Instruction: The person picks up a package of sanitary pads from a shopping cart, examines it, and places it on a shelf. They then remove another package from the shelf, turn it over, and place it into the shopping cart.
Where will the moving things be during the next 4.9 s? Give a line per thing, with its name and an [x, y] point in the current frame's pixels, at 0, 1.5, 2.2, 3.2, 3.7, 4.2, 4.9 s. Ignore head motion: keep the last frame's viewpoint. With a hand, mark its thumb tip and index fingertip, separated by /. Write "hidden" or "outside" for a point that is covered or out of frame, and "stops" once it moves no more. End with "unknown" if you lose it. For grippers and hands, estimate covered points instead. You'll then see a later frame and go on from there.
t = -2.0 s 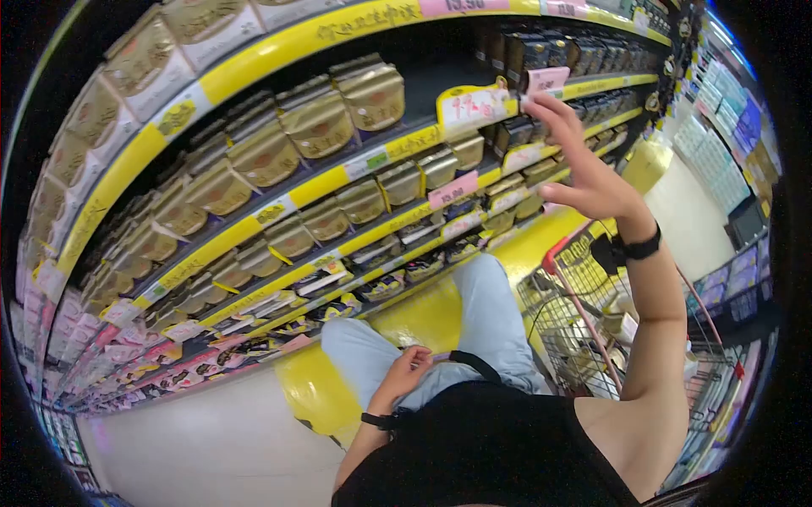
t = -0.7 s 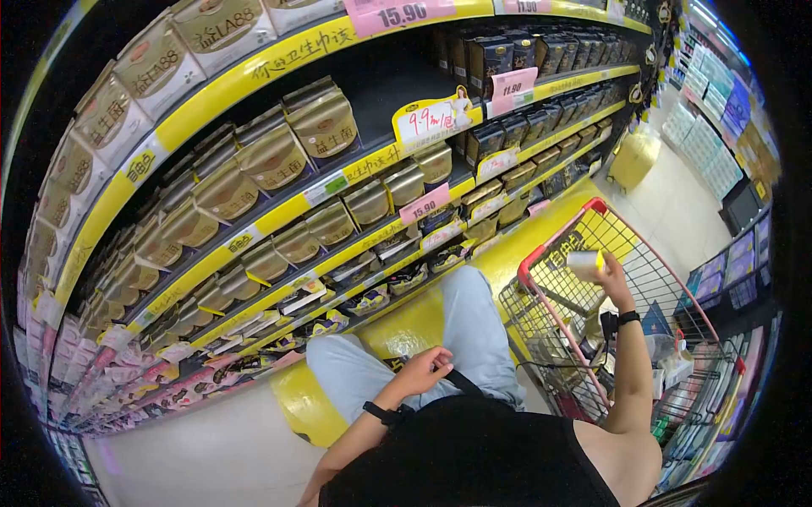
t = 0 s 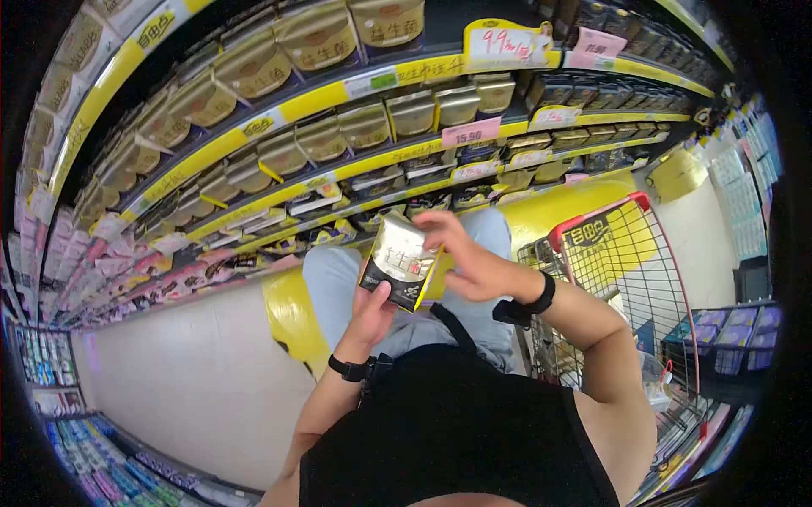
gold and black sanitary pad pack with yellow sides: [401, 261] [526, 11] hidden hidden hidden hidden hidden
left hand: [385, 280]/[389, 251] [417, 277]/[413, 257] [397, 291]/[394, 279] [402, 298]/[399, 283] [414, 299]/[410, 284] [449, 309]/[451, 292] [450, 316]/[452, 303]
right hand: [442, 274]/[425, 247] [551, 40]/[562, 13] outside outside outside [675, 210]/[665, 218] [614, 274]/[618, 260]

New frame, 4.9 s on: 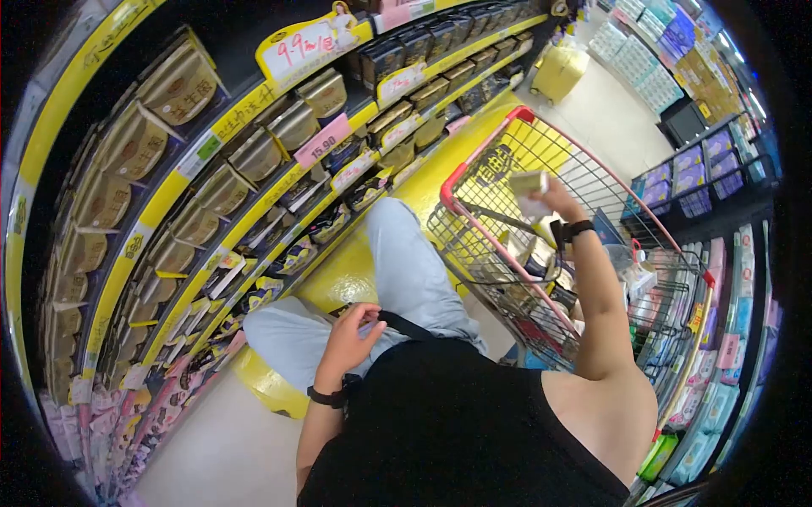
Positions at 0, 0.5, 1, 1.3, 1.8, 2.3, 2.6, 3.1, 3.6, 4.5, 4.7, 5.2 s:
gold and blue sanitary pad pack: [530, 193] [339, 288] [321, 271] [336, 264] [344, 261] [391, 123] [378, 73] [364, 76] [328, 80] hidden hidden hidden
left hand: [382, 324]/[377, 311] [302, 302]/[334, 275] [334, 296]/[296, 266] [353, 285]/[295, 250] [357, 295]/[316, 265] [324, 178]/[309, 150] [333, 118]/[313, 84] [342, 138]/[325, 100] [345, 143]/[326, 105] [343, 140]/[320, 98] stops
right hand: [530, 196]/[528, 181] [385, 312]/[328, 317] [358, 278]/[342, 240] [361, 270]/[340, 225] [360, 269]/[341, 238] [401, 146]/[411, 110] [401, 96]/[394, 59] [391, 98]/[383, 78] [349, 89]/[328, 69] [321, 88]/[308, 75] [318, 90]/[306, 79] [379, 82]/[377, 58]

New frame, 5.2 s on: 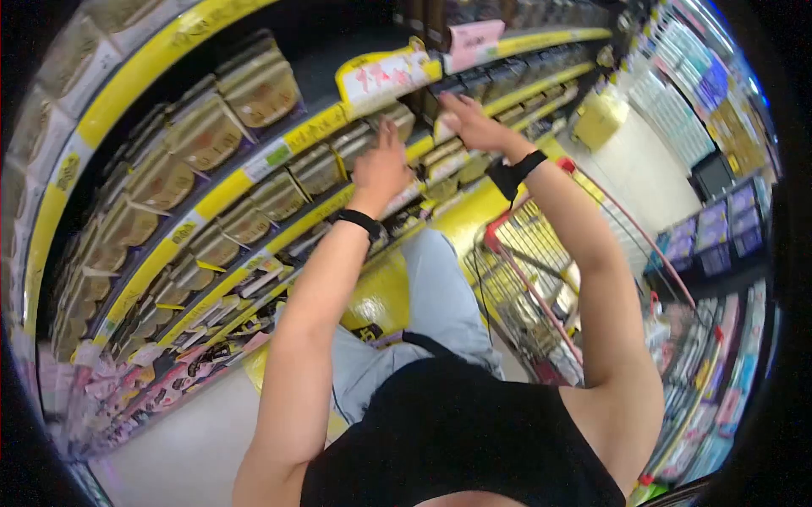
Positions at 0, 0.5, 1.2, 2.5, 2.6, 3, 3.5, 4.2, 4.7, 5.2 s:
gold and blue LA88 sanitary pad pack: hidden hidden hidden [378, 281] [381, 275] [381, 272] [384, 289] [398, 293] [388, 323] [379, 346]
left hand: [404, 169]/[389, 125] [463, 264]/[463, 242] [377, 312]/[376, 309] [374, 302]/[347, 278] [371, 301]/[347, 276] [368, 295]/[358, 276] [397, 302]/[368, 282] [378, 318]/[369, 303] [386, 345]/[369, 320] [381, 360]/[362, 344]
right hand: [441, 120]/[441, 97] [627, 177]/[607, 180] [635, 324]/[644, 314] [402, 289]/[384, 250] [406, 275]/[385, 245] [400, 249]/[386, 246] [396, 273]/[382, 253] [400, 296]/[395, 268] [409, 330]/[398, 297] [396, 356]/[383, 329]

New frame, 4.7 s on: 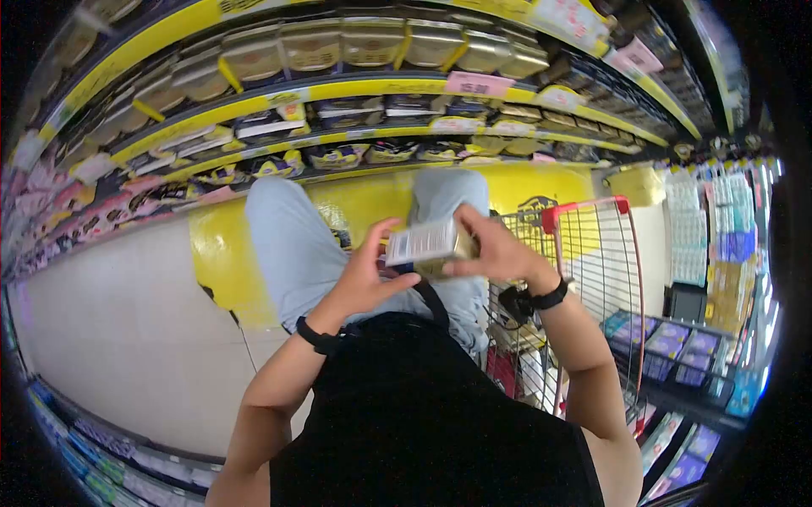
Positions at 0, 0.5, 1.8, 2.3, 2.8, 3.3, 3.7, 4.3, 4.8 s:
gold and blue LA88 sanitary pad pack: [429, 247] [393, 268] [558, 48] hidden hidden hidden hidden hidden hidden
left hand: [415, 272]/[404, 232] [384, 284]/[370, 255] [369, 258]/[364, 253] [369, 258]/[364, 250] [369, 256]/[362, 248] [374, 253]/[366, 246] [393, 266]/[392, 259] [412, 268]/[411, 261] [426, 270]/[424, 261]
right hand: [451, 267]/[454, 224] [411, 289]/[409, 250] [554, 48]/[568, 35] [520, 26]/[522, 9] [525, 24]/[524, 6] [532, 34]/[530, 19] [579, 82]/[571, 81] [584, 290]/[582, 295] [549, 289]/[571, 292]

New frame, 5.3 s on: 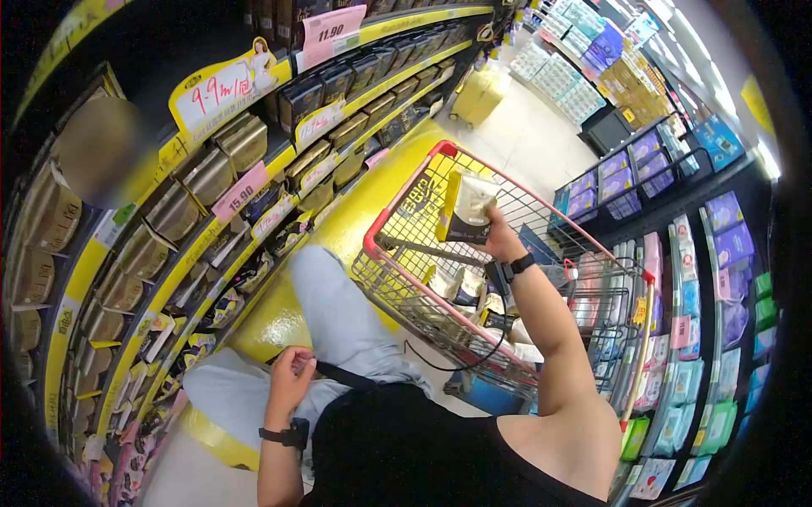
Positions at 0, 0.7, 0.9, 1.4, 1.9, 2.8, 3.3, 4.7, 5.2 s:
gold and black sanitary pad pack with yellow sides: [467, 208] [253, 307] [261, 304] [255, 293] [252, 282] [252, 314] [266, 316] [259, 315] [270, 316]
left hand: [314, 362]/[307, 356] [245, 323]/[231, 299] [253, 318]/[240, 306] [236, 311]/[221, 297] [226, 321]/[224, 299] [241, 329]/[232, 319] [252, 331]/[239, 316] [271, 346]/[237, 317] [274, 356]/[238, 322]
right hand: [483, 205]/[458, 201] [267, 285]/[257, 266] [272, 278]/[257, 274] [264, 288]/[258, 268] [268, 265]/[267, 257] [271, 294]/[274, 302] [270, 271]/[254, 260] [269, 281]/[250, 276] [275, 305]/[250, 282]

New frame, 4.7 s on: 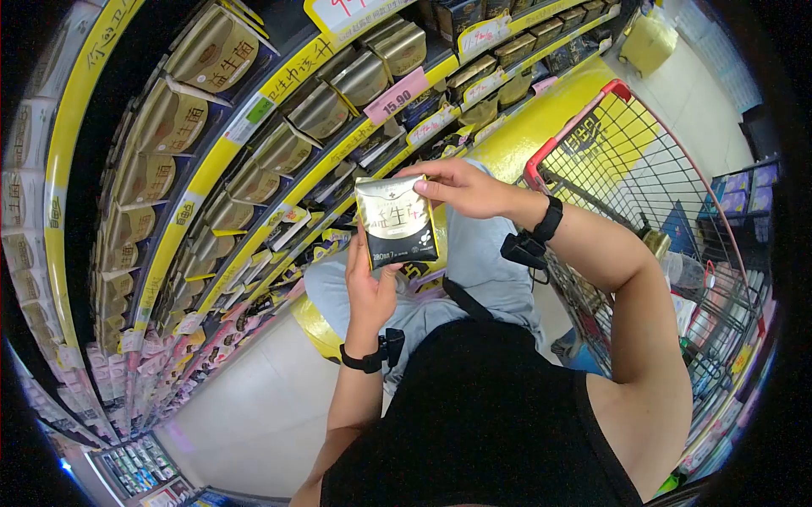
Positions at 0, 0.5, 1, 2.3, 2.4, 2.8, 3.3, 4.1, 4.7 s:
gold and black sanitary pad pack with yellow sides: [397, 222] [409, 225] outside outside stops
gold and black sanitary pad pack with yellow sides: hidden hidden hidden hidden hidden hidden [586, 227] [449, 247] [427, 219]
left hand: [402, 256]/[372, 220] [402, 267]/[372, 225] [393, 289]/[389, 277] [368, 301]/[366, 299] [372, 298]/[371, 298] [413, 267]/[412, 265] [422, 278]/[422, 275] [396, 282]/[435, 228] [375, 254]/[432, 240]
right hand: [415, 188]/[395, 180] [416, 215]/[395, 186] outside outside outside [652, 151]/[645, 156] [580, 244]/[592, 223] [482, 267]/[437, 221] [445, 218]/[422, 187]

